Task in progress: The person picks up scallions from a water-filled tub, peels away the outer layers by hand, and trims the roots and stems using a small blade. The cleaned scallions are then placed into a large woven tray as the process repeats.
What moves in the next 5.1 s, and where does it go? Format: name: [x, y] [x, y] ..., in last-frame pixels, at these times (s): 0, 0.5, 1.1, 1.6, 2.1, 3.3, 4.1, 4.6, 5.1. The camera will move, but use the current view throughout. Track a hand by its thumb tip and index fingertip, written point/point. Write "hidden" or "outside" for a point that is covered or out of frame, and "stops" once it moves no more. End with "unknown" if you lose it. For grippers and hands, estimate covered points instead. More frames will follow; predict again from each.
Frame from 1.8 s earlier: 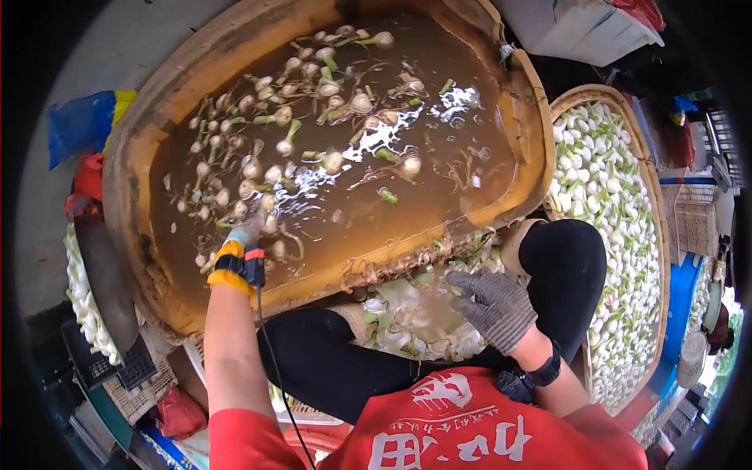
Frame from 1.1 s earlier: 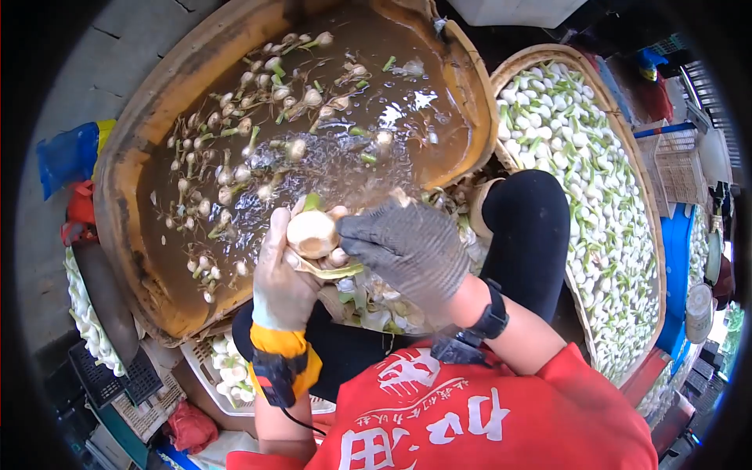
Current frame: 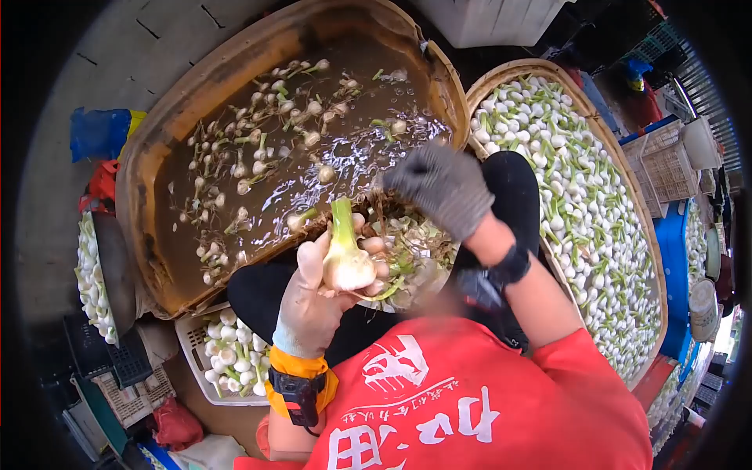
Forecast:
large scallion bulb with thick green stem: [347, 263] [353, 256] [337, 273] [358, 283] [366, 280] [361, 248] [332, 246] [351, 208] [369, 220]
small blade with pale handle: [377, 209] [388, 223] [406, 213] [416, 180] [410, 214] hidden hidden [418, 157] [428, 162]
left hand: [307, 244]/[359, 222] [333, 251]/[344, 228] [299, 252]/[346, 234] [328, 247]/[362, 241] [379, 300]/[372, 247] [391, 279]/[339, 204] [278, 234]/[350, 209] [333, 220]/[364, 199] [306, 214]/[367, 196]
right hand: [392, 178]/[404, 166] [370, 274]/[376, 262] [376, 280]/[367, 253] [384, 217]/[392, 214] [390, 285]/[375, 258] [396, 245]/[400, 223] [405, 170]/[407, 161] [378, 209]/[378, 182] [366, 232]/[390, 201]

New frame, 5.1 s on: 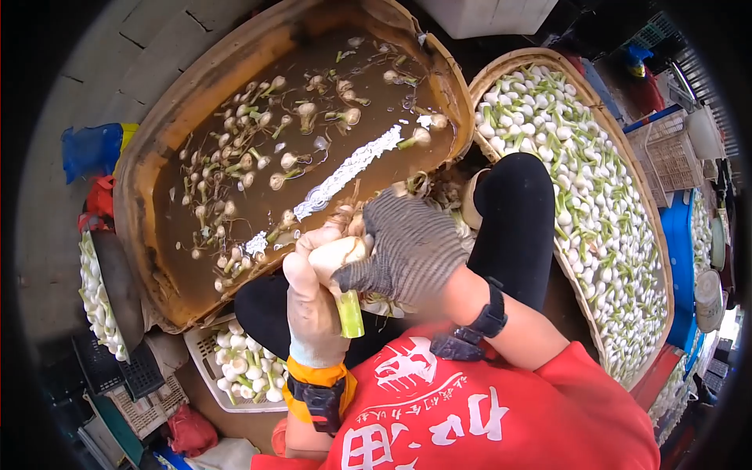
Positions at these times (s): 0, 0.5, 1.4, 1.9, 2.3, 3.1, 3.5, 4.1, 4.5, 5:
large scallion bulb with thick green stem: [337, 260] [378, 284] hidden hidden hidden hidden hidden hidden hidden hidden
white scallion bulb with green stem: [288, 217] [288, 217] [300, 209] [343, 181] [373, 216] [371, 284] [391, 285] [534, 91] hidden hidden
small blade with pale handle: [397, 190] hidden hidden [424, 158] hidden hidden hidden hidden hidden hidden
left hand: [271, 264]/[336, 232] [326, 280]/[359, 236] [300, 192]/[292, 194] [320, 149]/[361, 176] [343, 190]/[368, 214] [349, 261]/[378, 237] [373, 255]/[399, 254] [388, 262]/[372, 241] [265, 205]/[270, 208] [327, 193]/[331, 206]
right hand: [334, 274]/[361, 234] [377, 250]/[373, 233] [397, 256]/[398, 251] [390, 192]/[384, 183] [386, 226]/[393, 222] [421, 141]/[432, 145] [399, 240]/[401, 217] [535, 115]/[536, 97] [417, 237]/[424, 220] [398, 200]/[389, 187]

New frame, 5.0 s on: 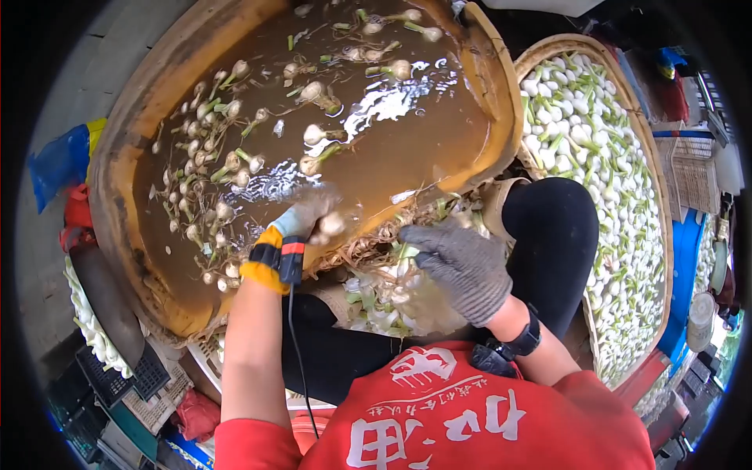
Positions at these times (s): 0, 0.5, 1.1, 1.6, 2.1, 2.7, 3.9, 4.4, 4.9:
white scallion bulb with green stem: [333, 223] [388, 314] [381, 362] [400, 391] [414, 374] hidden hidden hidden hidden
white scallion bulb with green stem: hidden hidden hidden hidden hidden hidden [392, 317] [386, 345] [384, 373]
small blade with pale handle: hidden [469, 265] [431, 304] hidden hidden hidden [478, 262] hidden hidden
left hand: [326, 203]/[332, 217] [356, 292]/[379, 280] [351, 360]/[392, 322] [393, 400]/[399, 352] [385, 355]/[398, 331] [371, 302]/[365, 279] [356, 284]/[379, 287] [356, 340]/[355, 287] [356, 392]/[383, 332]
right hand: [422, 261]/[410, 241] [418, 318]/[415, 295] [391, 356]/[401, 339] [434, 278]/[437, 260] [396, 375]/[418, 334] [493, 270]/[504, 248] [424, 318]/[422, 301] [416, 332]/[420, 320] [524, 247]/[518, 240]

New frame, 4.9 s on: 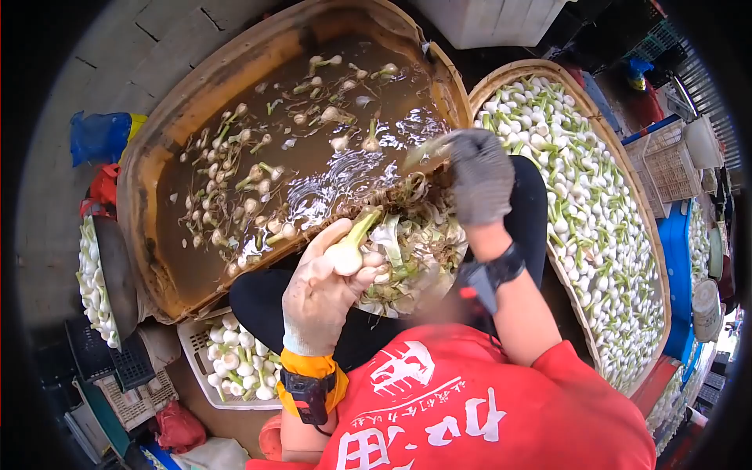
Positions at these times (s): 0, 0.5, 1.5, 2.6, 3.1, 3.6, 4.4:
white scallion bulb with green stem: [345, 255] [370, 279] [487, 121] hidden hidden hidden hidden
white scallion bulb with green stem: hidden hidden hidden [340, 197] [341, 221] [334, 249] [353, 278]
small blade with pale handle: hidden hidden hidden [406, 163] [396, 185] [384, 215] hidden
left hand: [318, 254]/[348, 226] [353, 254]/[375, 256] [361, 279]/[357, 260] [320, 166]/[344, 181] [327, 215]/[300, 180] [312, 247]/[343, 223] [345, 257]/[360, 256]
right hand: [442, 149]/[440, 150] [369, 237]/[378, 233] [497, 135]/[506, 125] [369, 204]/[363, 193] [364, 229]/[372, 224] [349, 273]/[343, 256] [335, 250]/[363, 239]

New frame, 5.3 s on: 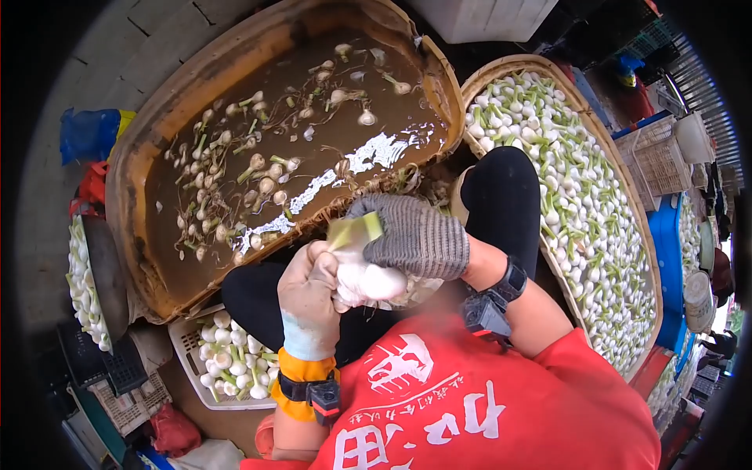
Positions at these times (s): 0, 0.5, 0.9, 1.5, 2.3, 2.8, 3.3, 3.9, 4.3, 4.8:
white scallion bulb with green stem: [256, 241] [256, 241] [256, 235] [318, 175] [349, 256] [340, 259] [343, 258] [349, 278] [367, 286] [495, 80]
small blade with pale handle: hidden hidden hidden [399, 156] [418, 178] [434, 199] [389, 222] hidden hidden hidden
left hand: [323, 257]/[333, 252] [360, 250]/[361, 234] [259, 239]/[262, 229] [288, 156]/[331, 163] [322, 230]/[368, 232] [314, 233]/[358, 236] [323, 238]/[360, 236] [329, 257]/[361, 252] [340, 245]/[357, 246] [350, 257]/[348, 239]
right hand: [361, 257]/[358, 235] [471, 115]/[473, 112] [391, 235]/[383, 227] [365, 198]/[356, 186] [410, 119]/[414, 115] [384, 250]/[373, 227] [365, 275]/[363, 257] [388, 193]/[391, 191] [349, 268]/[372, 239] [489, 118]/[498, 107]

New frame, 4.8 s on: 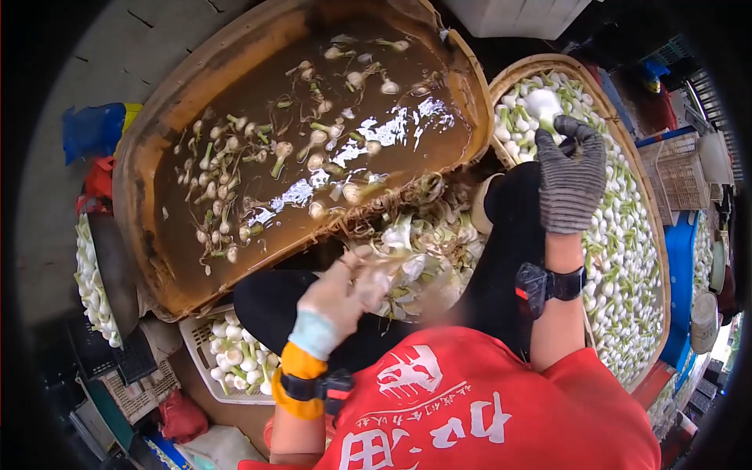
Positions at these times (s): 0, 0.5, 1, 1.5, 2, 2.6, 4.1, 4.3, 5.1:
white scallion bulb with yellowish stem: [317, 210] [329, 190] [339, 179] [381, 258] [364, 289] [358, 340] hidden hidden hidden
white scallion bulb with green stem: hidden hidden hidden hidden [263, 267] [263, 267] [270, 224] [295, 219] [363, 244]
small blade with pale handle: hidden hidden [429, 185] [434, 212] [413, 240] hidden hidden hidden [425, 214]
left hand: [369, 281]/[367, 258] [323, 204]/[329, 194] [303, 166]/[356, 177] [342, 246]/[376, 254] [333, 269]/[376, 264] [339, 305]/[375, 297] [271, 224]/[273, 211] [297, 236]/[306, 223] [332, 228]/[375, 240]
right hand: [529, 142]/[538, 131] [388, 255]/[380, 233] [395, 234]/[382, 220] [393, 264]/[395, 249] [384, 291]/[378, 274] [414, 231]/[419, 222] [424, 242]/[418, 231] [416, 226]/[413, 221] [381, 263]/[387, 249]

